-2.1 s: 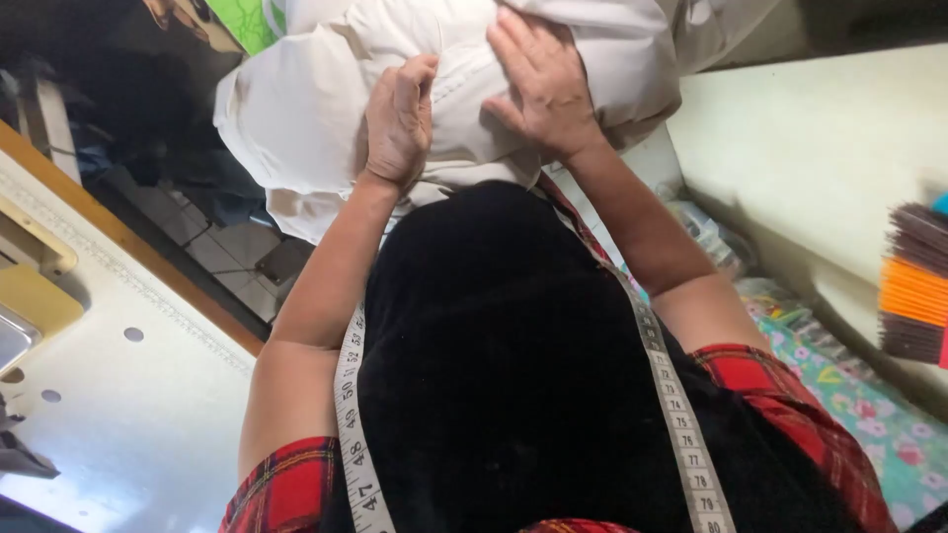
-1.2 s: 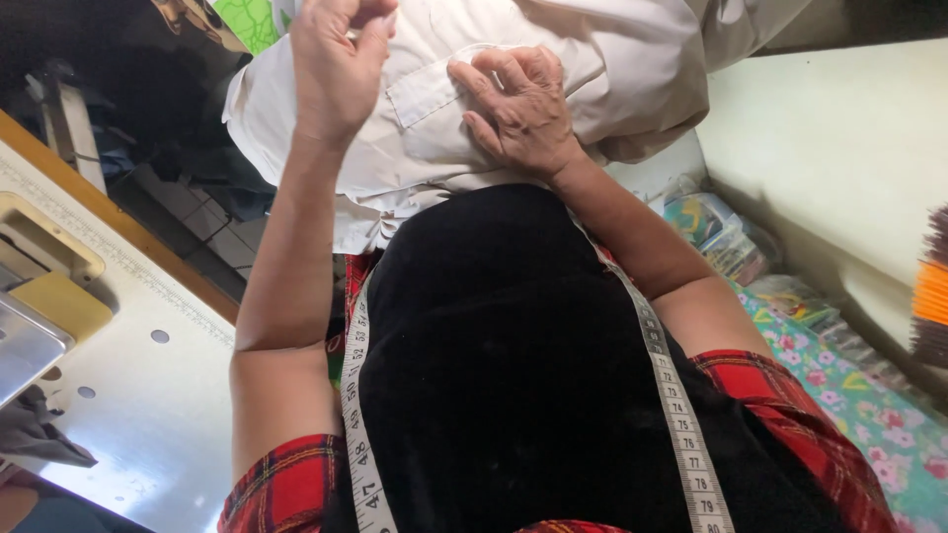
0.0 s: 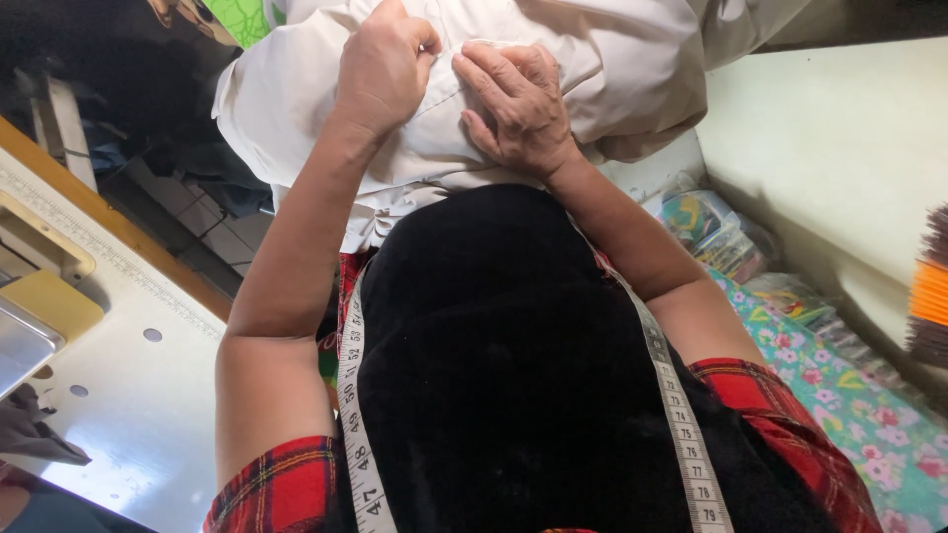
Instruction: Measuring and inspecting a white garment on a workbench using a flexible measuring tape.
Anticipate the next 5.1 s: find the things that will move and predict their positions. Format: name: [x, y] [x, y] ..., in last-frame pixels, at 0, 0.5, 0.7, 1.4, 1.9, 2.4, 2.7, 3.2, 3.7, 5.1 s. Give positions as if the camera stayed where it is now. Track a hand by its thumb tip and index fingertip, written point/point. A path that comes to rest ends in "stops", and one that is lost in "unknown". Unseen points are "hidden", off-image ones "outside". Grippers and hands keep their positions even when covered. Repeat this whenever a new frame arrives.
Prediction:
right hand: [461, 111]/[457, 58] [461, 109]/[457, 57] [462, 108]/[460, 60] [462, 110]/[459, 60] [466, 105]/[470, 36] [467, 105]/[472, 38] [469, 106]/[473, 38] [465, 107]/[471, 39] stops

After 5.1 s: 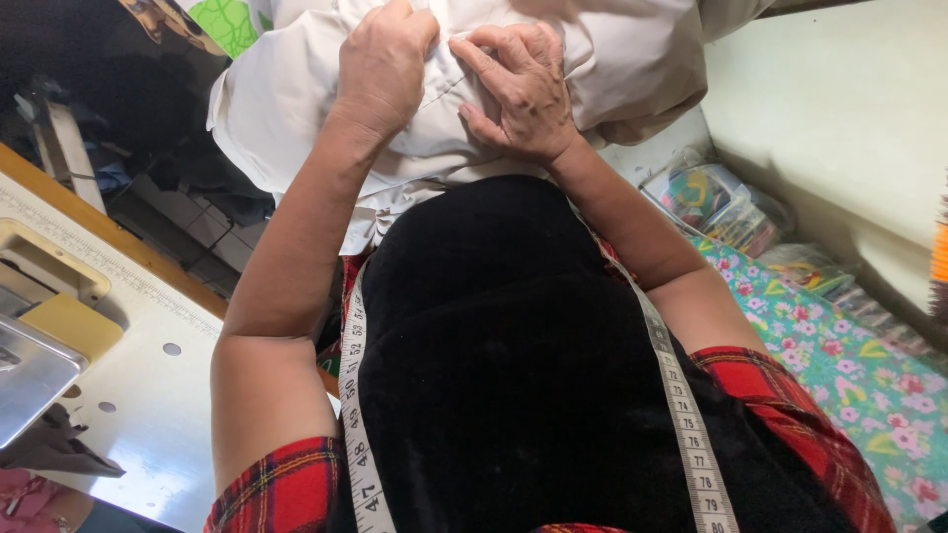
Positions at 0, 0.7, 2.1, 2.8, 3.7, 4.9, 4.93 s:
left hand: [412, 44]/[418, 52] [417, 40]/[411, 54] [424, 39]/[433, 45] [425, 34]/[427, 42] [421, 32]/[429, 39] [421, 25]/[426, 38] [423, 24]/[427, 37]
right hand: [458, 109]/[455, 42] [456, 108]/[454, 43] [474, 83]/[460, 32] [455, 29]/[456, 28] stops

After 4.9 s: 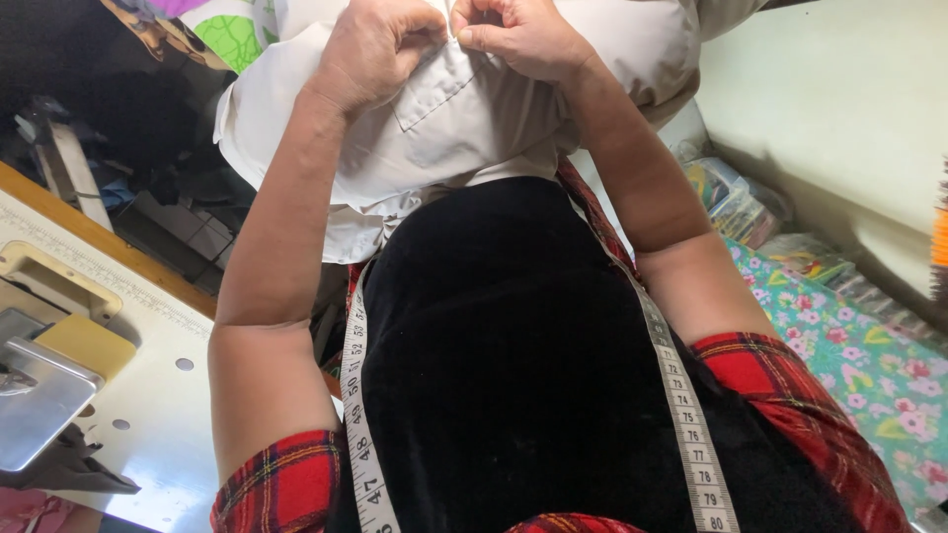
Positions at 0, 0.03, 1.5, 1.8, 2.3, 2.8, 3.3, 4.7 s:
left hand: [428, 37]/[434, 50] [430, 37]/[434, 50] [435, 35]/[437, 48] [426, 39]/[433, 44] [437, 37]/[426, 48] [430, 47]/[436, 38] [419, 56]/[429, 40] [452, 50]/[451, 44]

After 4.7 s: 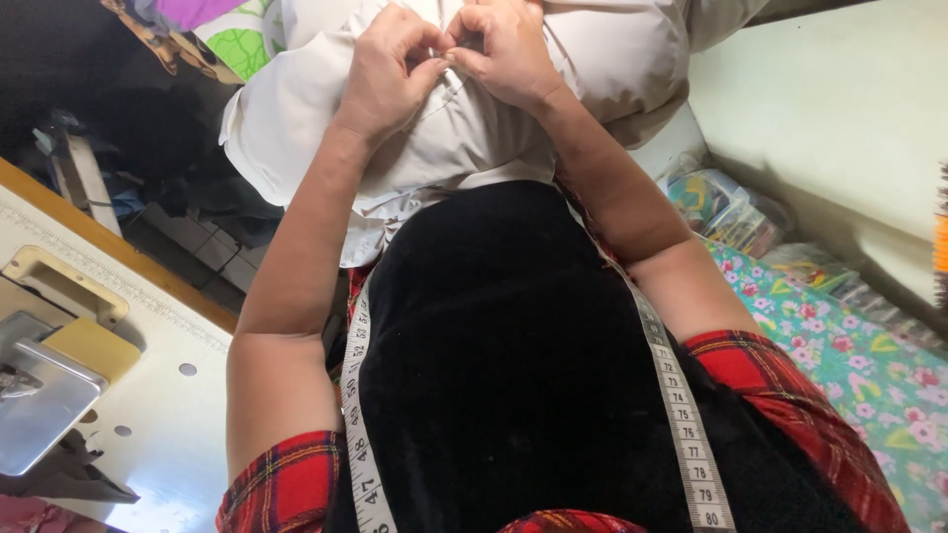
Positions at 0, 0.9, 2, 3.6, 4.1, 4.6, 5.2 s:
white garment: [455, 86] [474, 84] [458, 84] [462, 80] [456, 84] stops
left hand: [449, 57]/[448, 51] [469, 31]/[478, 26] [436, 78]/[435, 62] [439, 83]/[430, 69] [442, 16]/[462, 35] outside/[448, 15] [417, 42]/[426, 52]
right hand: [443, 53]/[452, 48] [481, 43]/[485, 27] [454, 45]/[467, 49] unknown

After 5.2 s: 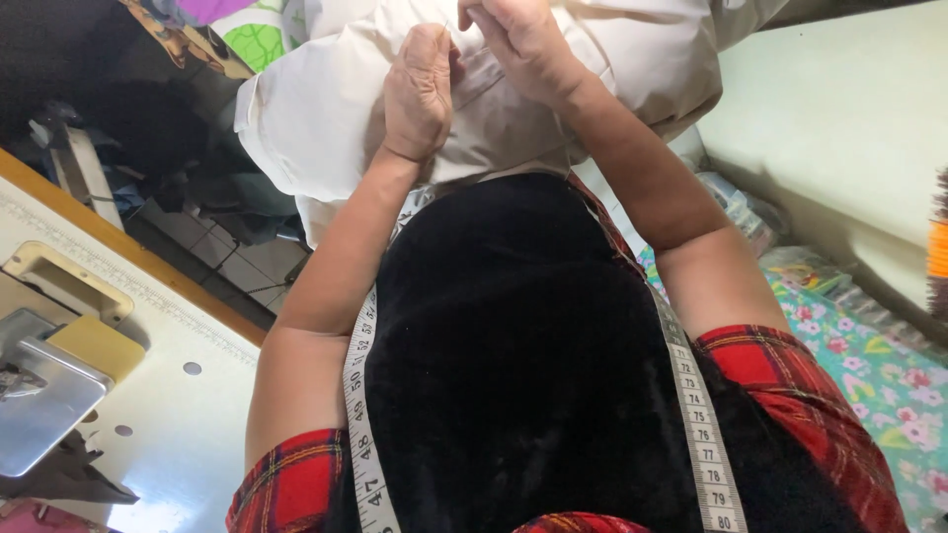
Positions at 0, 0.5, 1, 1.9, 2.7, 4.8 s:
white garment: [477, 81] [471, 89] [462, 92] [463, 101] [476, 79] [468, 77]
right hand: outside/[471, 25] [484, 41]/[493, 14] [467, 115]/[468, 71] [518, 174]/[541, 98] [493, 104]/[509, 58] unknown

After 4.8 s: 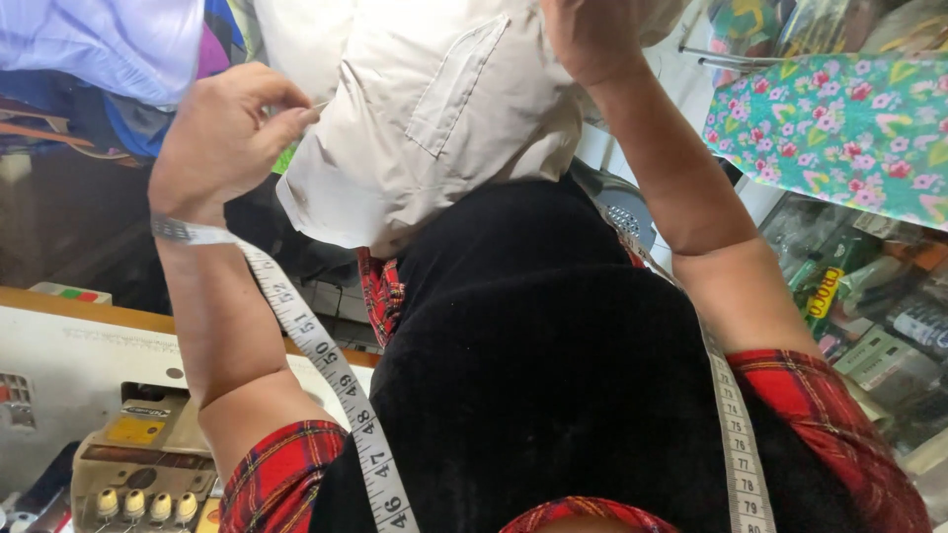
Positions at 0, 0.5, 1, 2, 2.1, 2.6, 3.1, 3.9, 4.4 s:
left hand: [313, 112]/[309, 112] [277, 52]/[265, 58] outside [429, 60]/[427, 68] [428, 60]/[426, 70] [427, 60]/[424, 72] [428, 57]/[426, 71] [433, 59]/[434, 64] [438, 54]/[440, 57]

